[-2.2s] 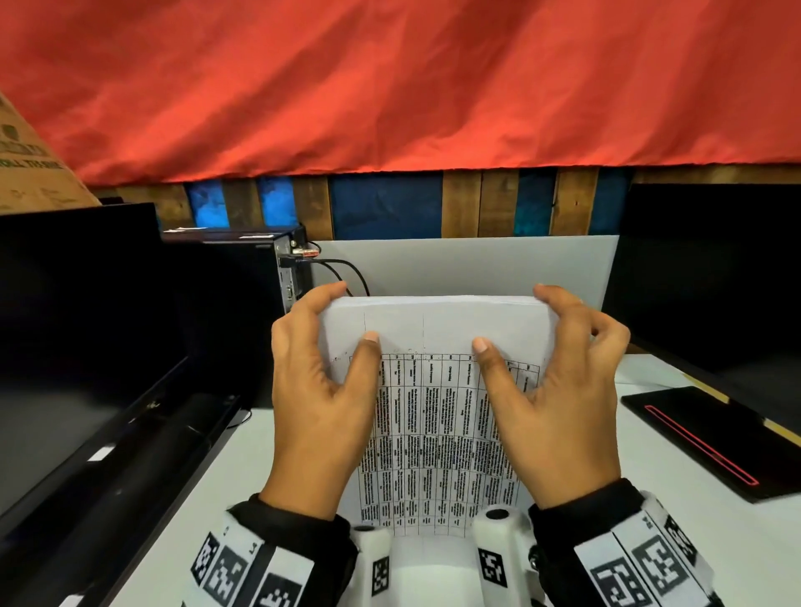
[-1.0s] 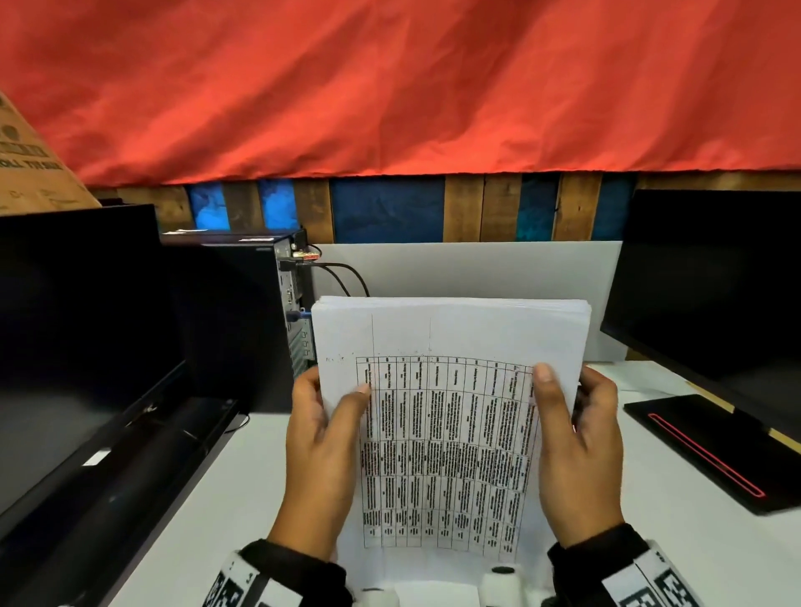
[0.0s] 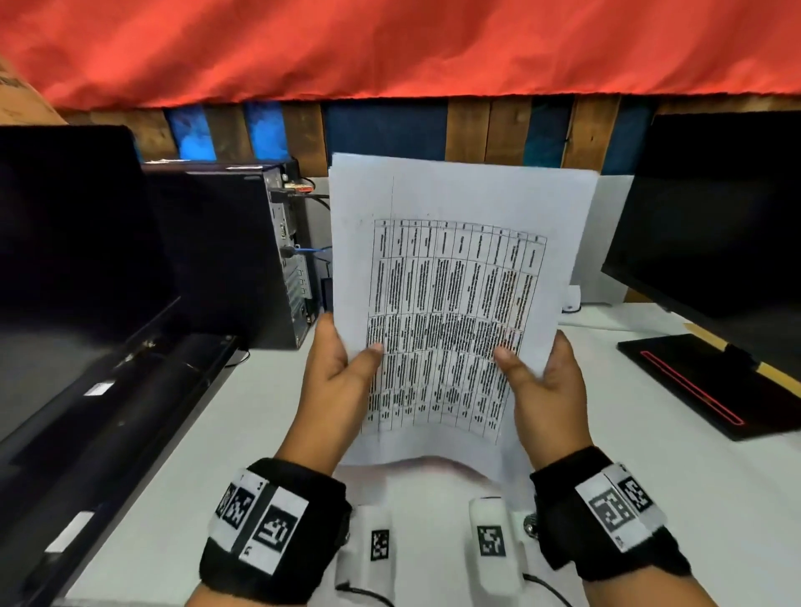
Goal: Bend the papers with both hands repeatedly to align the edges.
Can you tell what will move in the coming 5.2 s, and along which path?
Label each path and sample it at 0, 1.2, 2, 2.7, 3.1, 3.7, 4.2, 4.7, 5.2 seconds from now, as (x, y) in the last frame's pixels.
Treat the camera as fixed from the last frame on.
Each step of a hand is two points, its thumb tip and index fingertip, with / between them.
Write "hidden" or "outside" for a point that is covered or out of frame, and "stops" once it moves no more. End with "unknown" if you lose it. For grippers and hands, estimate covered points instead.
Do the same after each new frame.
stack of printed papers: (448, 323) (439, 360) (443, 346) (436, 358) (434, 358) (433, 357) (438, 364) (448, 368) (445, 369)
left hand: (372, 346)/(372, 304) (380, 270)/(369, 202) (371, 354)/(357, 312) (383, 283)/(302, 189) (368, 279)/(360, 210) (350, 332)/(349, 292) (361, 329)/(352, 298) (368, 341)/(357, 310) (369, 331)/(345, 293)
right hand: (497, 349)/(511, 323) (488, 260)/(511, 210) (498, 358)/(503, 327) (496, 283)/(578, 188) (494, 261)/(510, 210) (496, 317)/(528, 275) (498, 343)/(514, 314) (505, 341)/(523, 314) (506, 326)/(544, 283)

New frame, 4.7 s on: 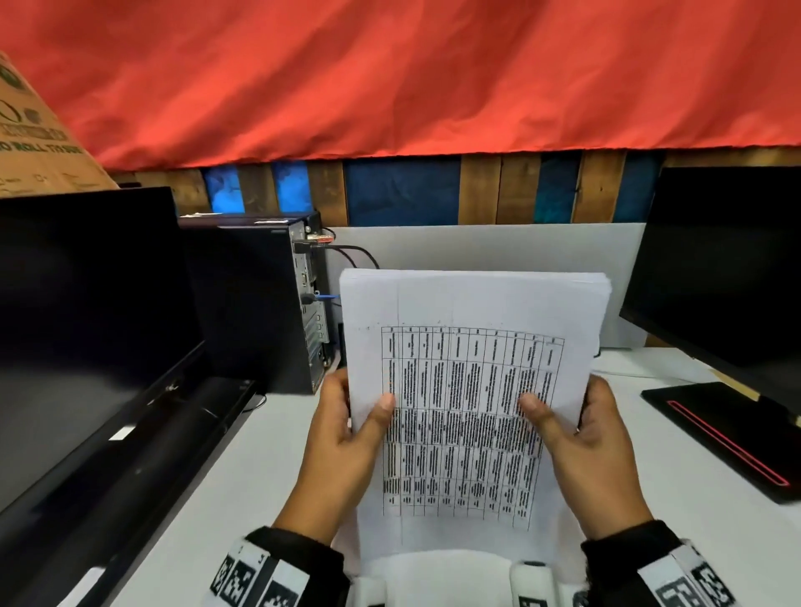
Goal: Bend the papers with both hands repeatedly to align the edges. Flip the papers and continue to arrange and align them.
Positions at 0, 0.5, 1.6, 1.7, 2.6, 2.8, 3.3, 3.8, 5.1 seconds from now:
stack of printed papers: (467, 423) (464, 425) (467, 433) (472, 433) (457, 428) (459, 406) (456, 403) (454, 410) (408, 376)
left hand: (386, 394)/(376, 363) (388, 385)/(364, 346) (407, 330)/(378, 279) (391, 339)/(355, 275) (372, 442)/(380, 410) (371, 424)/(383, 381) (367, 407)/(375, 369) (365, 413)/(373, 381) (330, 410)/(327, 392)
right hand: (524, 396)/(541, 368) (524, 381)/(562, 338) (541, 330)/(583, 295) (564, 326)/(588, 289) (518, 438)/(530, 401) (518, 423)/(527, 384) (519, 401)/(532, 371) (517, 405)/(529, 375) (572, 416)/(561, 378)

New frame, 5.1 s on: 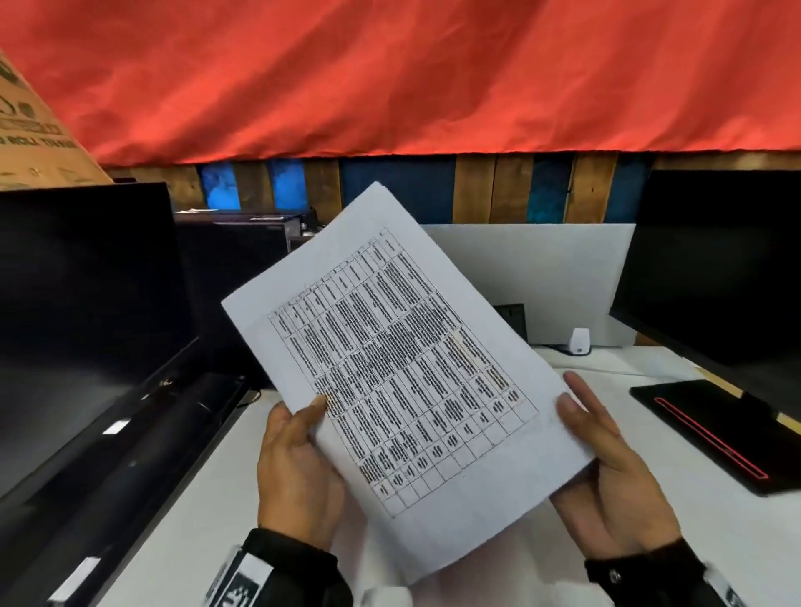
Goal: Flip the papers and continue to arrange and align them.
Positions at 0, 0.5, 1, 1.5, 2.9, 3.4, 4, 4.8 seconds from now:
stack of printed papers: (400, 369) (462, 432) (472, 461) (462, 425) (446, 445) (450, 460) stops
left hand: (324, 402)/(322, 384) (302, 410)/(317, 382) (351, 463)/(343, 409) (358, 428)/(357, 402) (356, 415)/(348, 379) (337, 423)/(321, 391) (340, 449)/(338, 425) (322, 450)/(324, 431)
right hand: (558, 407)/(549, 372) (584, 460)/(564, 415) (585, 463)/(580, 410) (564, 424)/(578, 389) (551, 421)/(565, 381) (595, 410)/(625, 382) (556, 472)/(565, 437) (561, 464)/(570, 428)

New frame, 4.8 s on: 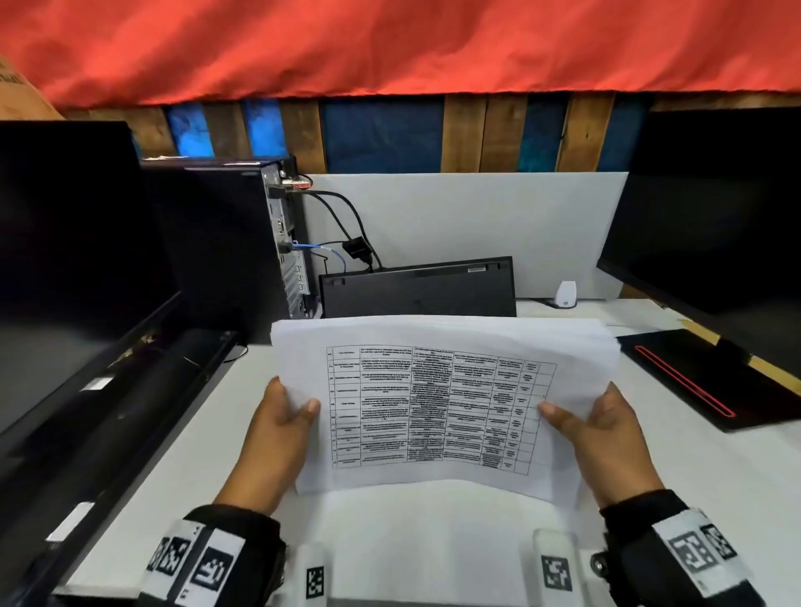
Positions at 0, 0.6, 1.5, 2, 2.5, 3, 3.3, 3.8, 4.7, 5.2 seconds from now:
stack of printed papers: (434, 408) (433, 390) (433, 409) (433, 409) (429, 407) (438, 404) (436, 361) (427, 403) (426, 406) (427, 410)
left hand: (309, 397)/(310, 379) (304, 388)/(304, 369) (306, 371)/(313, 329) (313, 364)/(320, 323) (320, 360)/(283, 323) (328, 435)/(328, 404) (353, 407)/(342, 370) (346, 387)/(318, 355) (316, 362)/(305, 334) (298, 376)/(299, 343)
right hand: (542, 404)/(553, 371) (546, 396)/(557, 357) (546, 378)/(571, 323) (567, 369)/(561, 334) (544, 372)/(567, 330) (537, 422)/(552, 419) (529, 395)/(542, 374) (539, 383)/(566, 363) (542, 375)/(557, 336) (512, 380)/(529, 344)

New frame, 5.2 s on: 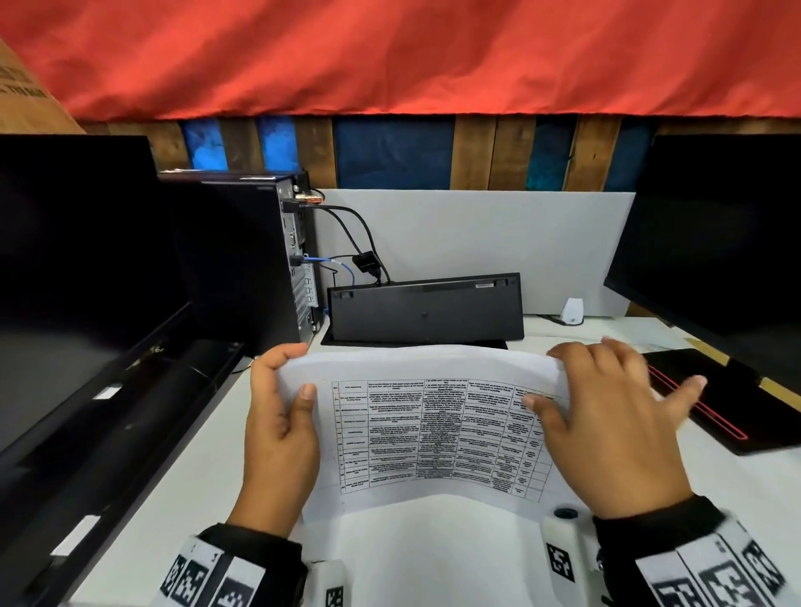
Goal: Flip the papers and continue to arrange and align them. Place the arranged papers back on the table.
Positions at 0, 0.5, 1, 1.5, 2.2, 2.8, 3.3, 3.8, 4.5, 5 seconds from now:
stack of printed papers: (442, 428) (428, 427) (469, 355) (446, 377) (452, 370) (463, 383) (451, 376) (462, 363) (574, 397) (591, 427)
left hand: (312, 390)/(316, 358) (319, 393)/(305, 353) (387, 366)/(384, 336) (378, 389)/(376, 354) (384, 385)/(381, 353) (394, 259)/(380, 232) (376, 368)/(377, 348) (389, 383)/(389, 392) (514, 397)/(512, 384) (521, 424)/(523, 427)
right hand: (528, 399)/(544, 363) (429, 367)/(397, 360) (539, 330)/(542, 307) (577, 375)/(537, 358) (519, 397)/(526, 393) (510, 273)/(539, 226) (511, 363)/(533, 338) (528, 387)/(527, 388) (640, 394)/(639, 393) (650, 428)/(665, 430)

